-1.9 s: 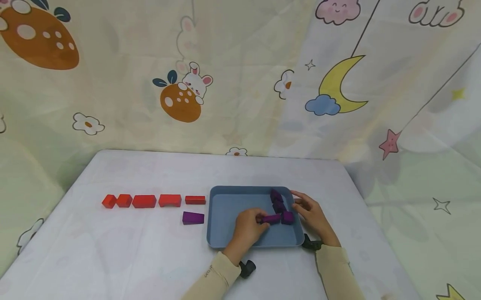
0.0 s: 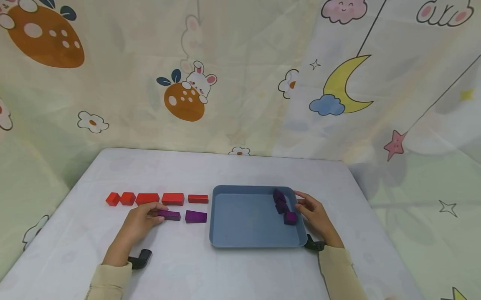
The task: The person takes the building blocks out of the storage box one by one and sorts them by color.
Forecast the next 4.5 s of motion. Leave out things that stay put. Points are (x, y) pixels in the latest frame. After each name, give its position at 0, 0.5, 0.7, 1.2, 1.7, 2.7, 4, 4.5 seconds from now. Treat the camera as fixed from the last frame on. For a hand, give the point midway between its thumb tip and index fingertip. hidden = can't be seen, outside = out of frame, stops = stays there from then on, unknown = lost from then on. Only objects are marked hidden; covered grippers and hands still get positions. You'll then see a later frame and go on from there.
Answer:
wide purple wedge block: (282, 207) (282, 207) (282, 207) (282, 207) (282, 207) (281, 206) (176, 199) (145, 209)
left hand: (165, 216) (185, 202) (209, 198) (255, 187) (281, 203) (284, 205) (174, 195) (141, 206)

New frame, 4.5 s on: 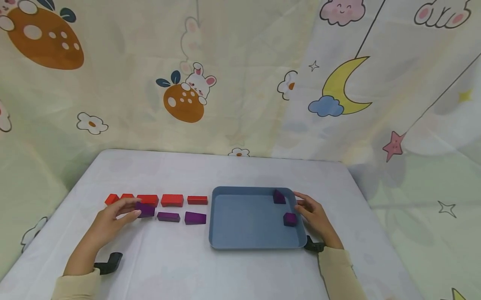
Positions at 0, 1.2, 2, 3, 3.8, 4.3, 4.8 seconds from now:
small purple cube block: (290, 219) (290, 219) (290, 219) (283, 208) (230, 199) (165, 197) (118, 212)
left hand: (140, 207) (214, 204) (282, 201) (289, 210) (232, 199) (165, 195) (116, 210)

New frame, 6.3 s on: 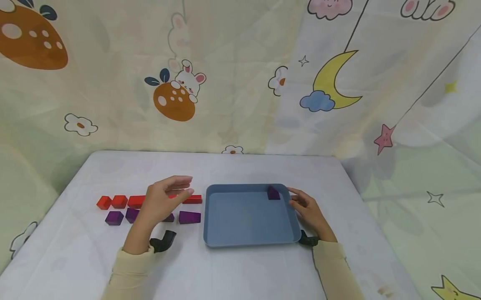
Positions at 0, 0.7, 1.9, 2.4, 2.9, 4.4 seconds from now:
tapered purple block: (273, 193) (273, 193) (272, 197) (265, 195) (226, 193) (91, 214)
left hand: (192, 186) (249, 177) (276, 196) (269, 192) (226, 188) (87, 206)

